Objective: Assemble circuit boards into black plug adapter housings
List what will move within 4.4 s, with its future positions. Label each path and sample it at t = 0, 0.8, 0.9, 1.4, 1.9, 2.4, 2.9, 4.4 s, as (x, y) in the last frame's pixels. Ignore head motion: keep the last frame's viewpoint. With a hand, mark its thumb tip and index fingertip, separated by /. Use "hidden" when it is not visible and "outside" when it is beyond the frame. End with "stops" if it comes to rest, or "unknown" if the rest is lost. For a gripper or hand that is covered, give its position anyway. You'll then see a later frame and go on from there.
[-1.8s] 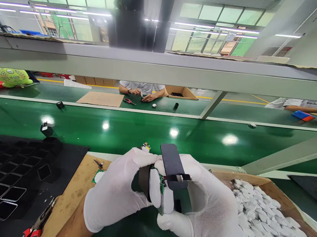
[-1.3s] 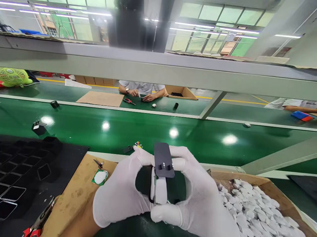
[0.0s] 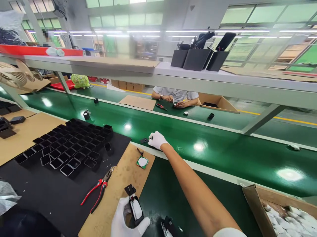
circuit board with yellow transformer and black plug cover: (148, 140) (161, 176) stops
right hand: (147, 136)/(150, 135) outside outside outside outside outside outside outside

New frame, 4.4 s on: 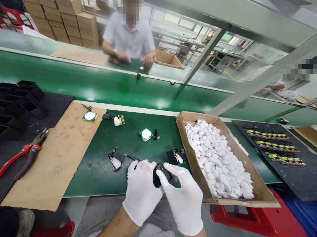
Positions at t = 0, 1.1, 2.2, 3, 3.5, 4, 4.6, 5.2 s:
left hand: (156, 174)/(155, 165) (142, 181)/(141, 173) (144, 181)/(141, 172) (143, 181)/(141, 173) (153, 181)/(150, 166) (157, 177)/(159, 163) (156, 177)/(157, 162) (110, 190)/(108, 194)
right hand: (163, 170)/(165, 166) (162, 176)/(163, 168) (156, 182)/(164, 168) (159, 171)/(160, 161) (159, 170)/(157, 164) (162, 171)/(157, 165) (162, 177)/(159, 174) (162, 176)/(160, 172)

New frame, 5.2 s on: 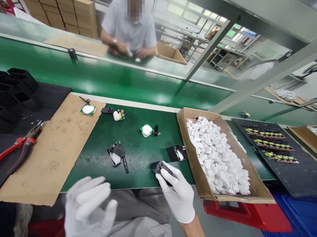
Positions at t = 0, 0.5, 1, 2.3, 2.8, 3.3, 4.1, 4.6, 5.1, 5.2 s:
black adapter housing: (159, 169) (156, 168) (160, 177) (152, 172) (166, 182) (158, 182) (155, 205) (157, 208) (149, 204) (150, 205)
circuit board with white pads and black plug cover: (163, 168) (159, 166) hidden (159, 170) hidden hidden (168, 209) (168, 205) (161, 194) (161, 195)
left hand: (110, 187)/(108, 191) (91, 163)/(86, 158) (102, 159)/(98, 151) (136, 202)/(132, 191) (164, 195)/(156, 169) (167, 191)/(150, 162) (158, 224)/(151, 191) (163, 232)/(156, 191) (164, 222)/(144, 183) (164, 224)/(144, 185)
right hand: (163, 173)/(160, 169) (153, 168)/(153, 163) (153, 178)/(160, 165) (154, 170)/(161, 170) (173, 175)/(154, 174) (166, 180)/(140, 181) (165, 183)/(182, 198) (169, 169)/(170, 192) (172, 225)/(166, 196) (170, 225)/(163, 194)

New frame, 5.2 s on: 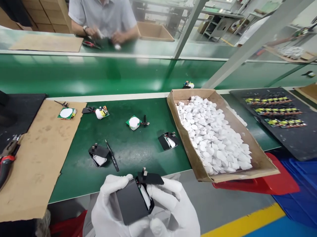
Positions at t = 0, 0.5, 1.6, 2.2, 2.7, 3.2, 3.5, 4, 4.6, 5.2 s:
black adapter housing: (134, 201) (132, 201) hidden (74, 189) (141, 157) (150, 151) (142, 153) (138, 158) (71, 197) (71, 214)
circuit board with white pads and black plug cover: (146, 188) (147, 191) (105, 180) (85, 173) (147, 151) (156, 148) (145, 150) (141, 153) (77, 193) (74, 204)
black tweezers: (112, 155) (112, 155) (112, 155) (112, 155) (112, 155) (112, 155) (112, 155) (112, 155) (112, 155) (121, 148)
left hand: (151, 219)/(127, 181) (147, 225)/(128, 181) unknown
right hand: (153, 221)/(147, 187) (151, 213)/(140, 193) (117, 197)/(106, 183) (87, 191)/(84, 173) (145, 163)/(142, 155) (151, 159)/(152, 150) (142, 157)/(142, 151) (138, 162)/(137, 153) (119, 151)/(116, 147) (130, 150)/(126, 146)

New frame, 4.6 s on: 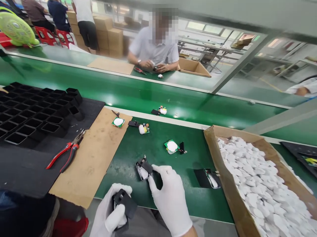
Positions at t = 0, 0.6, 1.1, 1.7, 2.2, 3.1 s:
black adapter housing: (121, 208) (133, 228) (152, 230) outside outside (156, 234)
circuit board with white pads and black plug cover: (126, 206) (134, 218) (157, 221) (169, 228) (166, 228) (165, 226)
black tweezers: (150, 171) (156, 171) (190, 206) hidden hidden hidden
left hand: (124, 195)/(128, 192) (146, 205)/(141, 217) (165, 206)/(159, 217) (175, 221)/(170, 233) (170, 222)/(167, 229) (168, 216)/(163, 229)
right hand: (155, 174)/(153, 169) (162, 176)/(159, 171) (195, 207)/(185, 201) unknown

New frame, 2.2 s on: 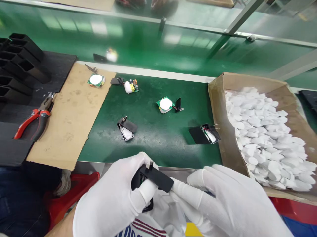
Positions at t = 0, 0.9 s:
right hand: (191, 184)/(177, 188) (193, 176)/(184, 194)

